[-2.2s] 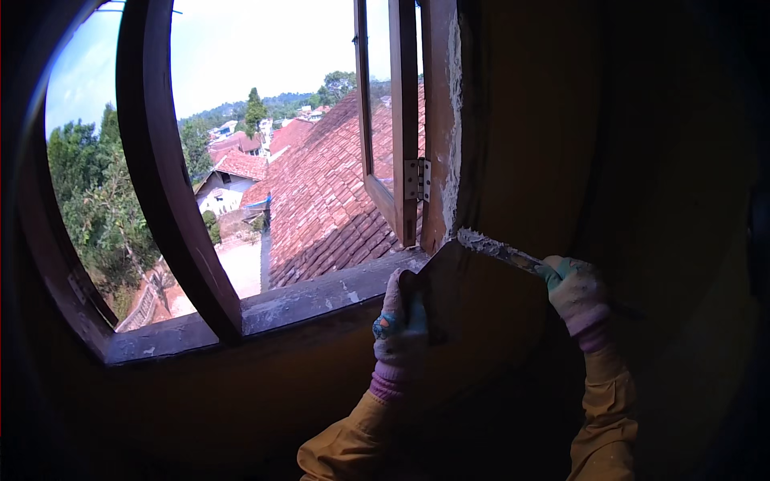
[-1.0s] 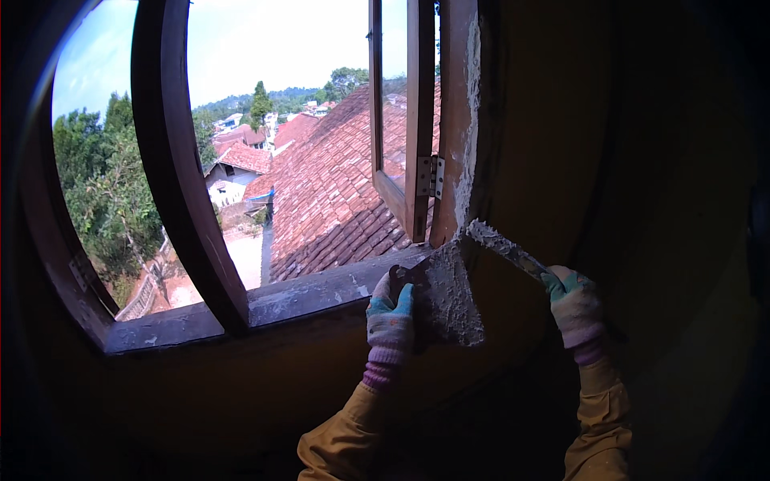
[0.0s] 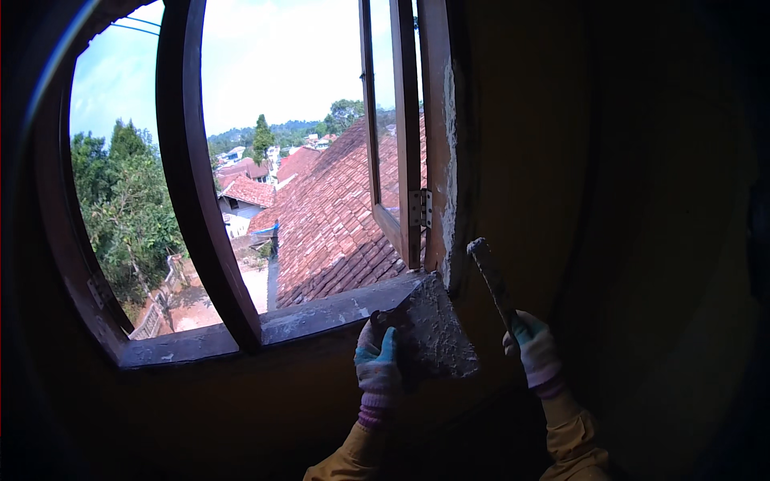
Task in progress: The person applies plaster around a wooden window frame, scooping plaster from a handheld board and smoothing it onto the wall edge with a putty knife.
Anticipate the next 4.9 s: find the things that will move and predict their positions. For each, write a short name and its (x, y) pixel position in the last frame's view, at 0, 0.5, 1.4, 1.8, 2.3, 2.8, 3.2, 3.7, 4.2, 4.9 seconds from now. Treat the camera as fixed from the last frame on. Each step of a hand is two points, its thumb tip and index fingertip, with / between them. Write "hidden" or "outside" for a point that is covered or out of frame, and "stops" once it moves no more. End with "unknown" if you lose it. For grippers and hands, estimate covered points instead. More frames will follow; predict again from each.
red plaster board: (427, 331) (412, 341) (392, 359) (393, 364) (396, 364) (400, 364) (403, 366) (406, 369) (401, 372) (398, 376)
long narrow putty knife: (502, 303) (481, 274) (454, 277) (467, 272) (471, 276) (486, 284) (470, 274) (471, 270) (470, 276) (474, 278)
left hand: (395, 332)/(382, 314) (374, 342)/(361, 326) (352, 365)/(339, 349) (354, 370)/(340, 353) unknown
right hand: (513, 319)/(503, 322) (488, 288)/(469, 285) (450, 299)/(436, 299) (466, 287)/(454, 296) (460, 292)/(469, 294) (477, 304)/(485, 306) (471, 290)/(461, 303) (466, 286)/(460, 298) (469, 293)/(459, 303) (465, 294)/(462, 304)

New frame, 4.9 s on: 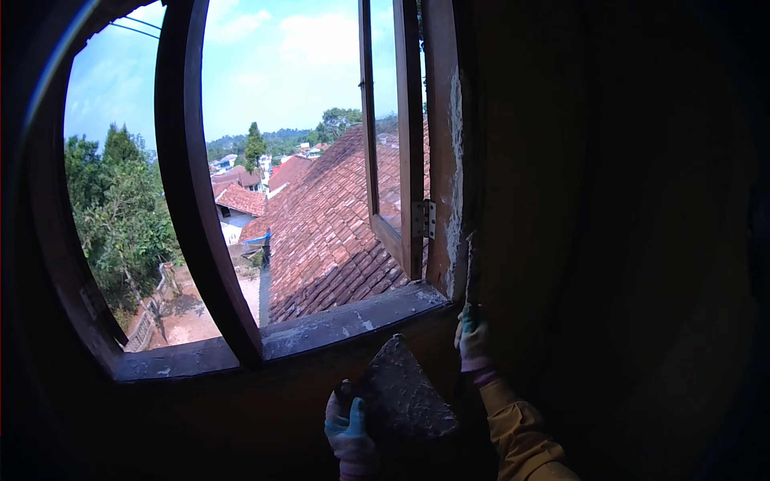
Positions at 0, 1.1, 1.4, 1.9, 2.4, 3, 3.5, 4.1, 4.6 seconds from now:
red plaster board: (401, 392) (389, 404) (388, 409) (377, 415) (376, 416) (379, 418) (368, 424) (372, 421) (374, 421)
left hand: (356, 402)/(339, 385) (348, 414)/(333, 397) (348, 418)/(334, 401) (337, 424)/(325, 408) (338, 425)/(326, 409) (341, 426)/(327, 410) (329, 433)/(315, 417) (334, 429)/(321, 415) (337, 428)/(324, 413)
right hand: (461, 308)/(458, 317) (470, 300)/(464, 309) (464, 296)/(466, 299) (470, 298)/(460, 312) (467, 300)/(456, 314) (462, 299)/(467, 302) (461, 304)/(457, 318) (457, 298)/(468, 296) (478, 302)/(469, 309)

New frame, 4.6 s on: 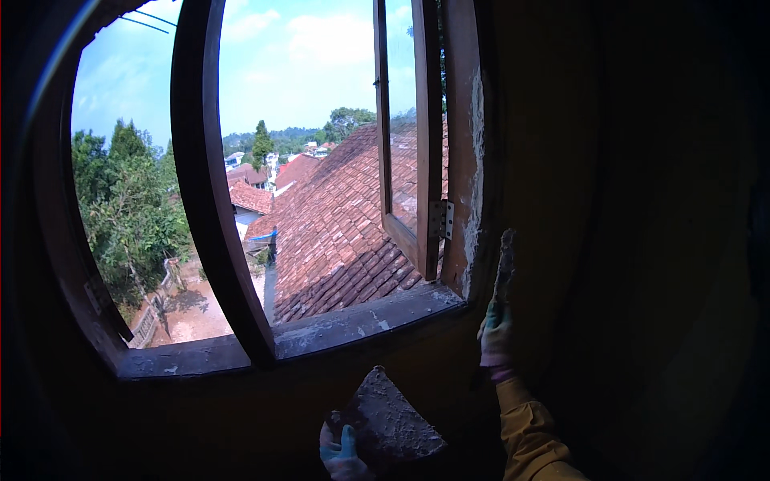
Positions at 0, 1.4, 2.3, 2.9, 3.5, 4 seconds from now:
red plaster board: (387, 420) (389, 424) (397, 357) (435, 263) (469, 254) (431, 270)
long narrow putty knife: (500, 289) (496, 296) (488, 404) (477, 331) (473, 317) (496, 300)
left hand: (350, 427)/(337, 412) (353, 428)/(339, 413) (357, 357)/(349, 343) (403, 262)/(395, 252) (458, 280)/(447, 251) (404, 280)/(383, 268)
right hand: (493, 301)/(484, 308) (489, 312)/(482, 319) (483, 431)/(480, 423) (467, 359)/(478, 340) (465, 347)/(472, 332) (493, 332)/(516, 307)

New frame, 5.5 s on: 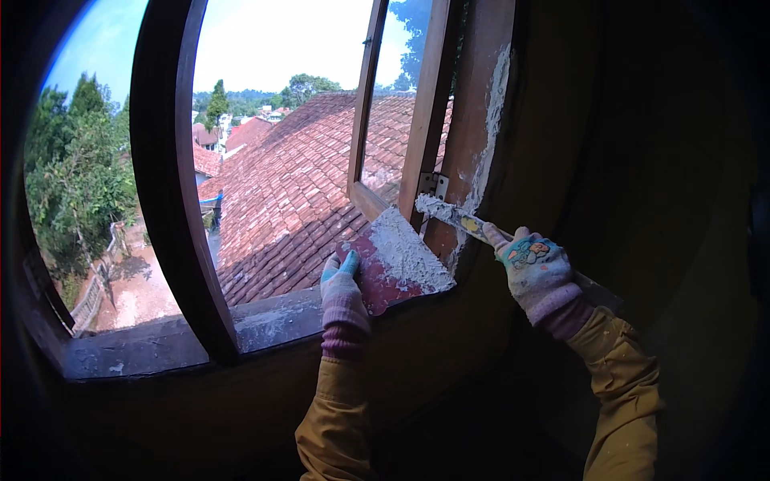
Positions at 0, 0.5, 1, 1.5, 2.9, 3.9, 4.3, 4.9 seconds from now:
red plaster board: (395, 262) (395, 263) (396, 261) (395, 260) (390, 258) (379, 262) stops
long narrow putty knife: (476, 227) (475, 233) (479, 228) (485, 218) (472, 267) (450, 275) (454, 275) (444, 286)
left hand: (352, 249)/(353, 245) (353, 249)/(351, 244) (353, 249)/(351, 244) (351, 248)/(351, 243) (346, 248)/(348, 242) (333, 252)/(344, 248) stops
right hand: (518, 253)/(496, 224) (511, 257)/(494, 230) (513, 255)/(499, 227) (515, 245)/(507, 218) (500, 290)/(492, 265) (440, 301)/(460, 282) (445, 303)/(465, 286) (434, 313)/(444, 303)

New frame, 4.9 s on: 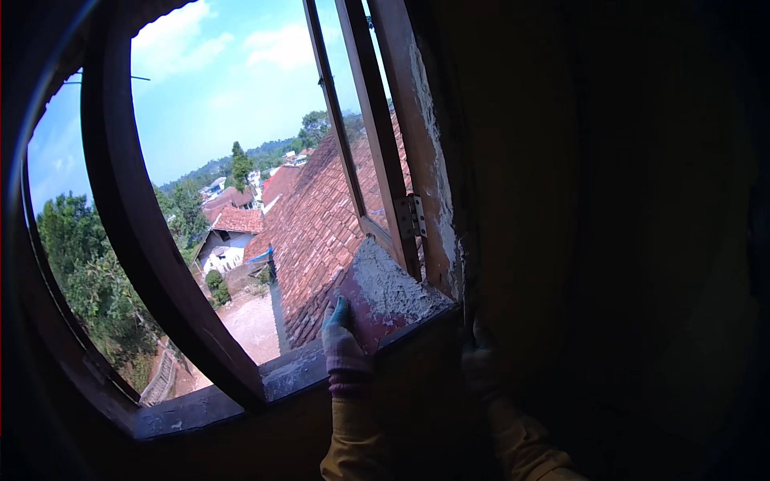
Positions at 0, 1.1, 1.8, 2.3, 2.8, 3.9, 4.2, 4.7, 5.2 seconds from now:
red plaster board: (385, 296) (387, 295) (391, 293) (393, 293) (384, 295) (327, 356) (312, 350) (324, 362) (316, 389)
long narrow putty knife: (469, 301) (473, 285) (481, 283) (476, 298) (488, 308) (443, 317) (436, 306) (420, 290) (365, 266)
left hand: (339, 299)/(350, 290) (341, 299)/(352, 293) (346, 296)/(359, 288) (347, 295)/(355, 289) (347, 295)/(358, 287) (270, 317)/(291, 315) (269, 322)/(293, 323) (290, 339)/(300, 331) (290, 357)/(302, 349)
right hand: (463, 332)/(474, 318) (464, 320)/(485, 295) (484, 317)/(491, 338) (470, 331)/(471, 349) (491, 340)/(502, 334) (422, 332)/(385, 348) (440, 314)/(422, 325) (423, 285)/(413, 290) (391, 233)/(383, 242)

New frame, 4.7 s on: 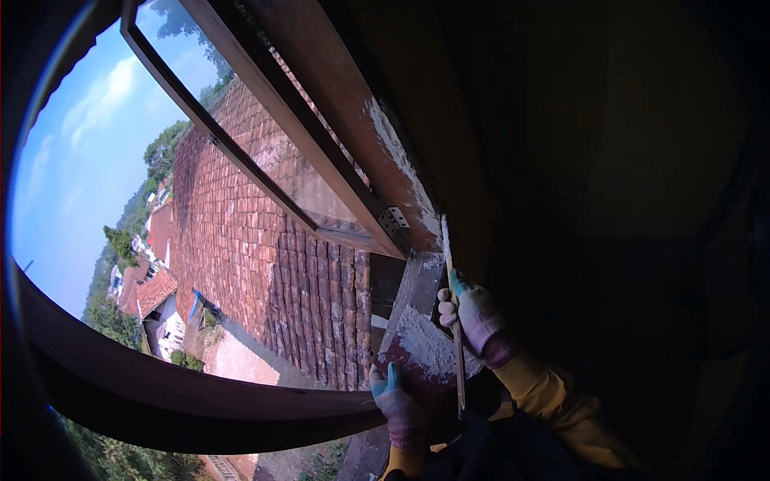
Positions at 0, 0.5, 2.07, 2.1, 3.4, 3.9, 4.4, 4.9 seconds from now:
red plaster board: (423, 356) (438, 372) (438, 377) (439, 378) (447, 364) (437, 368) (431, 365) (430, 363)
long narrow putty knife: (451, 277) (421, 290) (418, 284) (419, 284) (484, 262) (501, 241) (498, 247) (500, 247)
left hand: (392, 364)/(388, 355) (406, 372)/(402, 363) (413, 370)/(409, 359) (412, 370)/(410, 359) (411, 368)/(408, 355) (403, 376)/(398, 365) (399, 374)/(395, 364) (396, 373)/(394, 362)
right hand: (452, 273)/(445, 279) (421, 260)/(418, 268) (420, 253)/(419, 257) (421, 254)/(420, 258) (493, 293)/(494, 260) (534, 249)/(511, 234) (530, 257)/(514, 241) (532, 251)/(515, 238)

